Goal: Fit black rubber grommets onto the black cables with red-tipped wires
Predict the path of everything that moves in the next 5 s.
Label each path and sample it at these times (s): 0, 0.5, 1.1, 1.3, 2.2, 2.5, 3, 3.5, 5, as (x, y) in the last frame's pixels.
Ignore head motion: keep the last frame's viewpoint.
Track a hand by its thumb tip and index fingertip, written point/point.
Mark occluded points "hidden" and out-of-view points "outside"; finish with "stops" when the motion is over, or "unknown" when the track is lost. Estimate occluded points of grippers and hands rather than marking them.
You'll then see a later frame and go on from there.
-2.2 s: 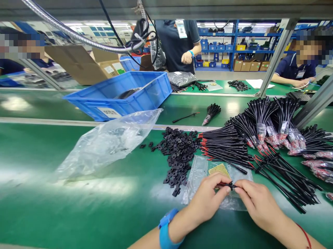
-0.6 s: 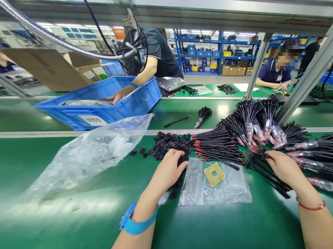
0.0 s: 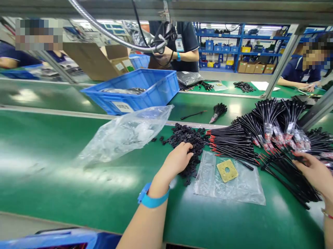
black cable with red-tipped wires: hidden hidden (228, 149) (228, 149) (240, 168) (244, 171) (248, 174) (247, 176) (243, 179)
black rubber grommet: hidden hidden (199, 149) (202, 148) (221, 160) (225, 163) (227, 169) (231, 170) (232, 176)
left hand: (191, 153)/(193, 150) (195, 160)/(197, 161) (199, 152)/(200, 151) (202, 152)/(204, 149) (224, 162)/(220, 159) (228, 165)/(224, 163) (230, 172)/(224, 169) (234, 173)/(228, 171) (233, 181)/(231, 177)
right hand: (293, 159)/(293, 156) (291, 157)/(296, 156) (227, 152)/(225, 151) (230, 151)/(227, 151) (241, 168)/(235, 169) (244, 172)/(237, 173) (242, 175)/(235, 175) (242, 177)/(235, 174) (236, 179)/(232, 182)

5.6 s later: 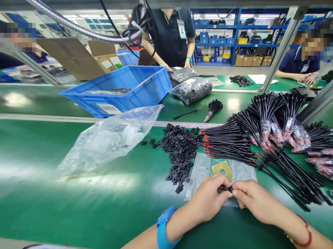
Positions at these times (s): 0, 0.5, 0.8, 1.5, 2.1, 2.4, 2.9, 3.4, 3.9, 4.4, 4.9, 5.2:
black cable with red-tipped wires: (243, 192) (248, 184) (246, 186) (256, 162) hidden hidden hidden hidden hidden hidden hidden hidden
black rubber grommet: (231, 189) (234, 181) (233, 182) (247, 158) hidden hidden hidden hidden hidden hidden hidden hidden
black cable with red-tipped wires: hidden hidden hidden hidden hidden hidden (226, 152) (231, 157) (240, 176) (241, 179) stops
black rubber grommet: hidden hidden hidden hidden hidden hidden hidden (191, 153) (215, 168) (218, 168) (221, 170) (220, 166)
left hand: (231, 194)/(230, 194) (236, 185)/(229, 182) (234, 188)/(229, 182) (223, 176)/(225, 163) (188, 150)/(192, 150) (188, 155)/(191, 156) (191, 158)/(196, 156) (192, 154)/(194, 153) (213, 173)/(220, 168) (217, 173)/(222, 168) (218, 172)/(223, 168) (219, 172)/(224, 164)
right hand: (232, 190)/(240, 206) (240, 187)/(235, 184) (238, 188)/(234, 187) (256, 166)/(252, 168) (272, 154)/(267, 148) (225, 156)/(222, 153) (224, 154)/(222, 154) (239, 159)/(227, 154) (240, 175)/(231, 172) (241, 179)/(231, 176) stops

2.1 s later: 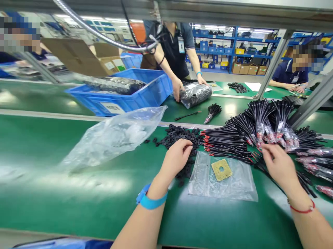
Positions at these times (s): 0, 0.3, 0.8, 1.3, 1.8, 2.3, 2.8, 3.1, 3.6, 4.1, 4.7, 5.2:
black cable with red-tipped wires: hidden hidden (224, 149) (229, 152) (237, 171) (237, 173) (237, 175) (238, 173) (240, 172) (239, 179) (242, 185) (242, 188)
black rubber grommet: hidden hidden hidden (192, 150) (214, 163) (217, 163) (219, 165) (219, 161) (223, 166) (227, 174) (227, 182) (231, 186)
left hand: (190, 146)/(193, 146) (190, 152)/(192, 152) (192, 155)/(196, 153) (193, 151)/(195, 150) (213, 168)/(219, 163) (216, 167)/(221, 163) (217, 166)/(222, 164) (218, 166)/(222, 159) (226, 166)/(222, 165) (228, 176)/(228, 175) (227, 185)/(226, 182) (226, 189)/(232, 189)
right hand: (264, 151)/(261, 146) (223, 153)/(220, 151) (222, 151)/(220, 152) (236, 154)/(225, 150) (237, 170)/(228, 168) (237, 173)/(229, 171) (234, 173)/(227, 172) (235, 173)/(228, 170) (237, 174)/(230, 168) (234, 178)/(237, 190) (236, 186)/(238, 194) (232, 186)/(239, 199)

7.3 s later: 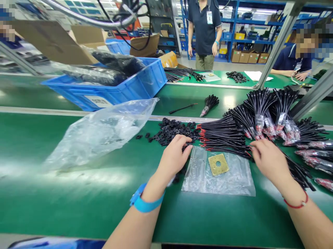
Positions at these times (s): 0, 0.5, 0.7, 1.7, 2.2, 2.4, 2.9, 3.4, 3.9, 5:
black cable with red-tipped wires: hidden (223, 145) (228, 141) (231, 161) (230, 164) (230, 163) (233, 172) (237, 170) (238, 180) (239, 181)
black rubber grommet: hidden hidden hidden (198, 150) (211, 155) (210, 158) (215, 161) (222, 167) (226, 177) (228, 179)
left hand: (190, 146)/(193, 143) (182, 152)/(183, 155) (185, 159)/(187, 160) (201, 152)/(204, 150) (211, 161)/(213, 154) (209, 161)/(214, 157) (215, 166)/(220, 159) (224, 168)/(219, 168) (224, 179)/(227, 178) (224, 180)/(230, 181)
right hand: (254, 148)/(251, 146) (221, 149)/(220, 149) (228, 146)/(221, 139) (236, 164)/(229, 162) (237, 169)/(227, 162) (237, 169)/(228, 161) (232, 172)/(223, 165) (233, 172)/(227, 169) (230, 179)/(236, 195) (228, 178)/(235, 192)

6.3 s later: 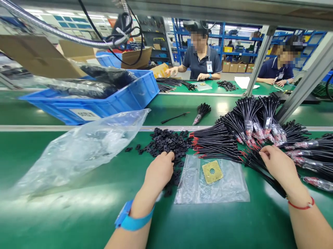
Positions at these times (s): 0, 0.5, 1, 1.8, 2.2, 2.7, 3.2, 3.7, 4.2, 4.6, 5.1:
black cable with red-tipped wires: hidden (217, 144) (227, 138) (229, 170) (228, 174) (226, 184) (225, 178) (227, 181) (231, 181) (233, 185) (228, 183)
black rubber grommet: hidden hidden hidden (203, 168) (206, 170) (205, 175) (205, 175) (211, 174) (218, 181) (219, 184) (217, 180)
left hand: (170, 163)/(173, 162) (164, 157)/(167, 158) (168, 162)/(166, 162) (204, 175)/(207, 167) (204, 176)/(209, 169) (203, 181)/(211, 175) (204, 182)/(213, 175) (215, 180)/(212, 173) (219, 189)/(215, 182) (216, 191)/(217, 189) (215, 188)/(215, 182)
right hand: (262, 153)/(262, 155) (215, 147)/(212, 146) (225, 142)/(219, 135) (231, 170)/(223, 168) (231, 176)/(222, 171) (228, 184)/(218, 182) (228, 179)/(220, 176) (226, 182)/(219, 178) (227, 182)/(226, 190) (223, 184)/(228, 196) (223, 185)/(219, 181)

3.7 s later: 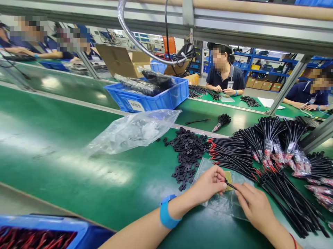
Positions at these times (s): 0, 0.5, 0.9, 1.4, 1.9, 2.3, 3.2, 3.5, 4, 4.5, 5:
black cable with red-tipped wires: (239, 192) (244, 193) (244, 198) (240, 195) (241, 200) (245, 193) (293, 183) hidden hidden hidden hidden
black rubber grommet: (225, 181) (231, 189) (231, 193) (230, 188) (231, 194) (235, 186) (282, 172) hidden hidden hidden hidden
black cable with red-tipped wires: hidden hidden hidden hidden hidden hidden hidden hidden (230, 153) (246, 149) (238, 184)
left hand: (229, 187)/(226, 179) (232, 197)/(228, 189) (227, 198)/(229, 196) (227, 196)/(228, 189) (230, 200)/(231, 196) (235, 187)/(229, 186) (203, 153)/(202, 153) (190, 153)/(191, 153) (191, 157)/(194, 159) (195, 158)/(196, 158) (221, 174)/(222, 172)
right hand: (238, 193)/(231, 187) (240, 193)/(237, 201) (235, 193)/(237, 208) (234, 195)/(230, 191) (232, 194)/(236, 211) (240, 191)/(236, 190) (287, 175)/(288, 178) (270, 170)/(267, 168) (226, 156)/(225, 155) (244, 156)/(241, 142) (240, 186)/(232, 183)

